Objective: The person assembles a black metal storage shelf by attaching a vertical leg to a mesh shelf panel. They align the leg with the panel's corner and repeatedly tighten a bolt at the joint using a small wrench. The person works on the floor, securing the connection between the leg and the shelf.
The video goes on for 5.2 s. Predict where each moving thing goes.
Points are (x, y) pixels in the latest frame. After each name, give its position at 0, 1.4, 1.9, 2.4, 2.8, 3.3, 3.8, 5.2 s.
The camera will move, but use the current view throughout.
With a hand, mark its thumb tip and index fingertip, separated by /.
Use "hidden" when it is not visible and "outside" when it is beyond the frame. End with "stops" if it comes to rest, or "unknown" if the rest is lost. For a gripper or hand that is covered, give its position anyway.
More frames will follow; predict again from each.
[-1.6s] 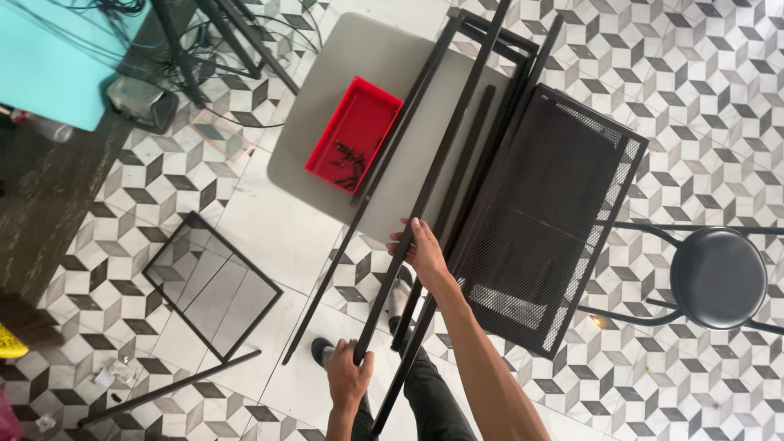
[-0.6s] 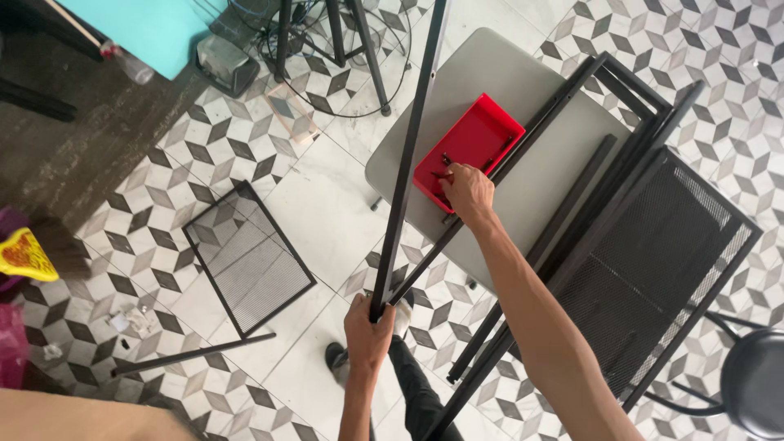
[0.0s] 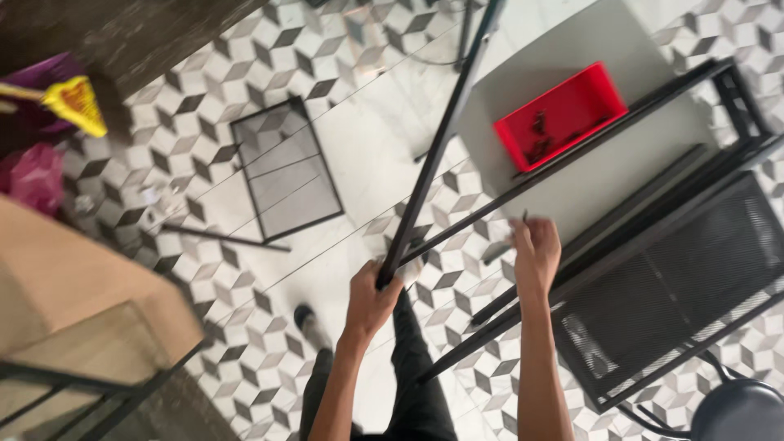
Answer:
long black metal shelf leg: (441, 138) (313, 282) (319, 269) (308, 277) (305, 286) (302, 289) (296, 296) (292, 297)
small black bolt: (524, 217) (383, 249) (348, 255) (353, 266) (323, 328) (320, 327) (322, 322) (319, 321)
left hand: (401, 275)/(390, 282) (324, 309)/(324, 324) (320, 293)/(329, 306) (309, 291)/(320, 297) (308, 296)/(317, 297) (310, 298)/(315, 302) (305, 302)/(307, 302) (298, 304)/(304, 306)
right hand: (519, 223)/(521, 225) (384, 252)/(381, 252) (351, 256)/(349, 257) (355, 269)/(355, 267) (329, 332)/(330, 327) (324, 329)/(325, 326) (323, 324)/(324, 322) (321, 321)/(323, 320)

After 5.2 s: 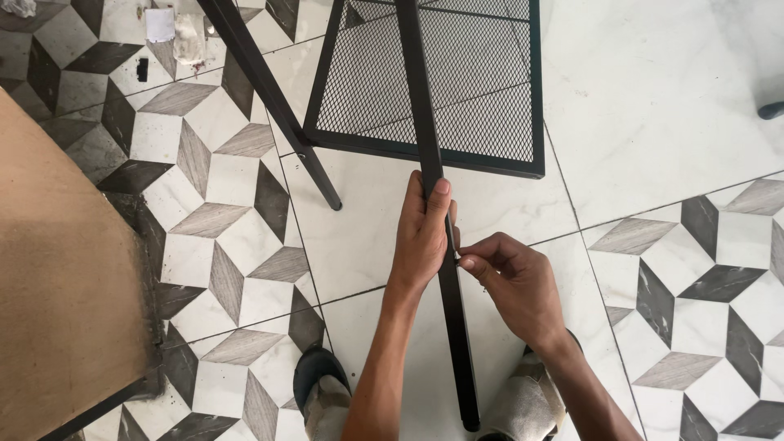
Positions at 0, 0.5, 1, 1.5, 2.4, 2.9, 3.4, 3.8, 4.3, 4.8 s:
long black metal shelf leg: (431, 159) (435, 155) (479, 150) (555, 110) (644, 58) (677, 86) (692, 120) (690, 122) (701, 136) (713, 113)
small black bolt: (458, 256) (457, 253) hidden hidden hidden (547, 167) (557, 162) (557, 161) (556, 165) (562, 168)
left hand: (443, 179)/(445, 200) (442, 180)/(447, 203) (484, 203)/(484, 215) (551, 177)/(538, 160) (523, 173)/(528, 194) (520, 171)/(519, 193) (528, 160)/(523, 170) (529, 162)/(520, 182) (524, 161)/(512, 188) (522, 156)/(510, 183)
right hand: (464, 257)/(464, 259) (460, 260)/(464, 267) (489, 271)/(462, 254) (510, 234)/(507, 193) (548, 184)/(554, 151) (550, 178)/(553, 164) (560, 175)/(564, 166) (558, 176)/(565, 166) (552, 178)/(569, 167) (559, 171)/(565, 178)

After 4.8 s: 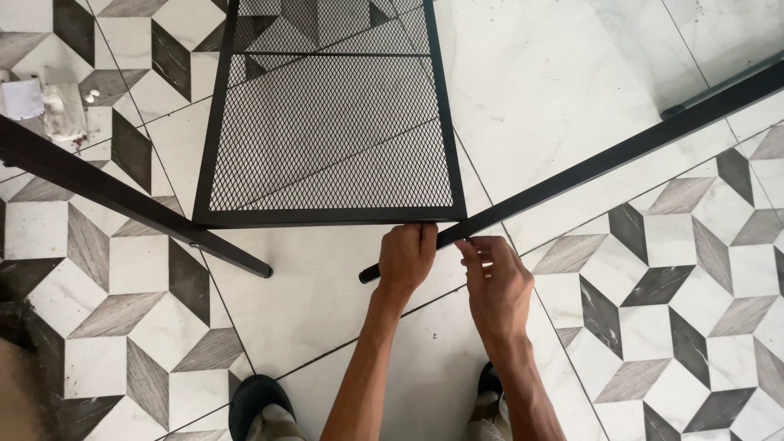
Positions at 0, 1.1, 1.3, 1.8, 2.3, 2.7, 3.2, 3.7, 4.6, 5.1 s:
long black metal shelf leg: (600, 162) (604, 156) (603, 157) (605, 153) (606, 154) (611, 148) (589, 128) (523, 87) (531, 77) (511, 81)
left hand: (430, 219)/(425, 247) (425, 215)/(422, 242) (425, 215)/(422, 240) (425, 214)/(420, 241) (424, 213)/(421, 242) (425, 213)/(420, 239) (421, 206)/(422, 235) (430, 203)/(443, 225) (437, 194)/(446, 212) (438, 189)/(445, 211)
right hand: (463, 243)/(472, 247) (466, 233)/(451, 254) (454, 236)/(463, 249) (452, 237)/(460, 250) (464, 229)/(452, 260) (459, 229)/(446, 237) (456, 223)/(445, 233) (450, 222)/(458, 237) (455, 216)/(468, 241) (457, 212)/(463, 235)

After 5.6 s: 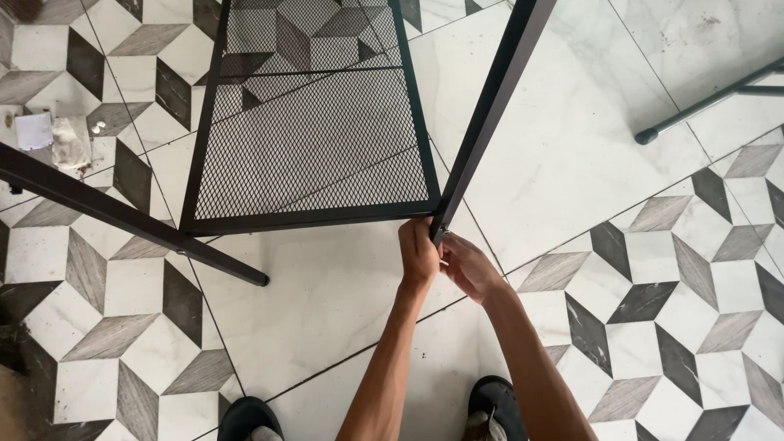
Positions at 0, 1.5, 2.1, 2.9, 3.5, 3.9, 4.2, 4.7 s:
long black metal shelf leg: (485, 113) (477, 117) (478, 116) (487, 116) (488, 117) (483, 119) (499, 116) (502, 128)
small silver Allen wrench: hidden hidden hidden (465, 239) (451, 238) (450, 236) (451, 233) (444, 249)
left hand: (426, 218)/(435, 241) (426, 224)/(438, 248) (426, 221)/(440, 246) (418, 210)/(434, 212) (417, 205)/(429, 226) (426, 204)/(436, 216) (428, 204)/(438, 216) (421, 220)/(430, 239)
right hand: (445, 236)/(433, 242) (440, 247)/(428, 238) (448, 250)/(454, 249) (471, 264)/(471, 247) (457, 254)/(462, 256) (451, 250)/(462, 262) (451, 239)/(468, 250) (441, 259)/(459, 280)

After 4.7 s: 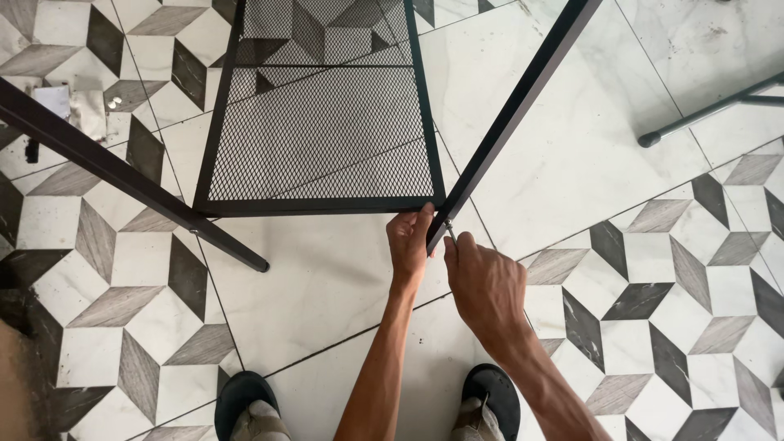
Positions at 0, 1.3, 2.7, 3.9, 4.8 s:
long black metal shelf leg: (511, 119) (539, 126) (502, 102) (523, 101) (528, 126)
black mesh shelf panel with one leg attached: (321, 96) (324, 97) (310, 95) (308, 109) (314, 117)
small black bolt: (447, 223) (445, 225) (437, 225) (415, 250) (414, 259)
small silver Allen wrench: (451, 233) (448, 232) (438, 231) (431, 155) (472, 237)
left hand: (428, 205)/(436, 224) (420, 193)/(436, 186) (423, 189)/(433, 207) (398, 202)/(408, 227) (400, 216)/(415, 228)
right hand: (448, 242)/(464, 263) (446, 235)/(456, 263) (437, 237)/(435, 256) (405, 168)/(423, 169) (421, 263)/(441, 239)

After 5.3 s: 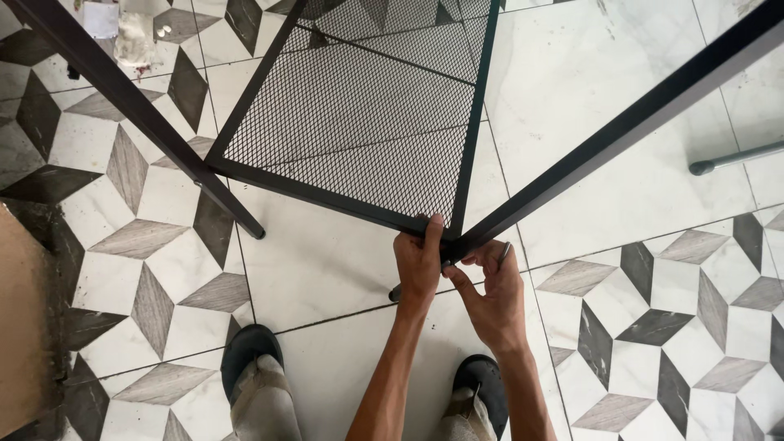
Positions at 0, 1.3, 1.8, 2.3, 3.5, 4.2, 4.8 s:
long black metal shelf leg: (606, 141) (578, 231) (575, 242) (593, 219) (650, 117) (569, 98) (558, 108)
black mesh shelf panel with one leg attached: (368, 96) (368, 114) (371, 112) (365, 102) (371, 45) (369, 45) (370, 52)
small black bolt: (447, 266) (459, 271) (461, 261) (454, 256) hidden (477, 219) (475, 219)
small silver Allen wrench: (503, 255) (532, 260) (540, 264) (524, 261) hidden (532, 213) (479, 229)
left hand: (438, 215)/(446, 239) (443, 244)/(448, 248) (471, 282)/(459, 260) (456, 270)/(455, 251) (474, 182)/(488, 165) (461, 182)/(475, 162) (462, 181)/(477, 169)
right hand: (446, 270)/(475, 259) (473, 277)/(492, 248) (479, 281)/(491, 256) (466, 277)/(479, 253) (494, 228)/(503, 195) (526, 218)/(506, 226) (480, 243)/(479, 258)

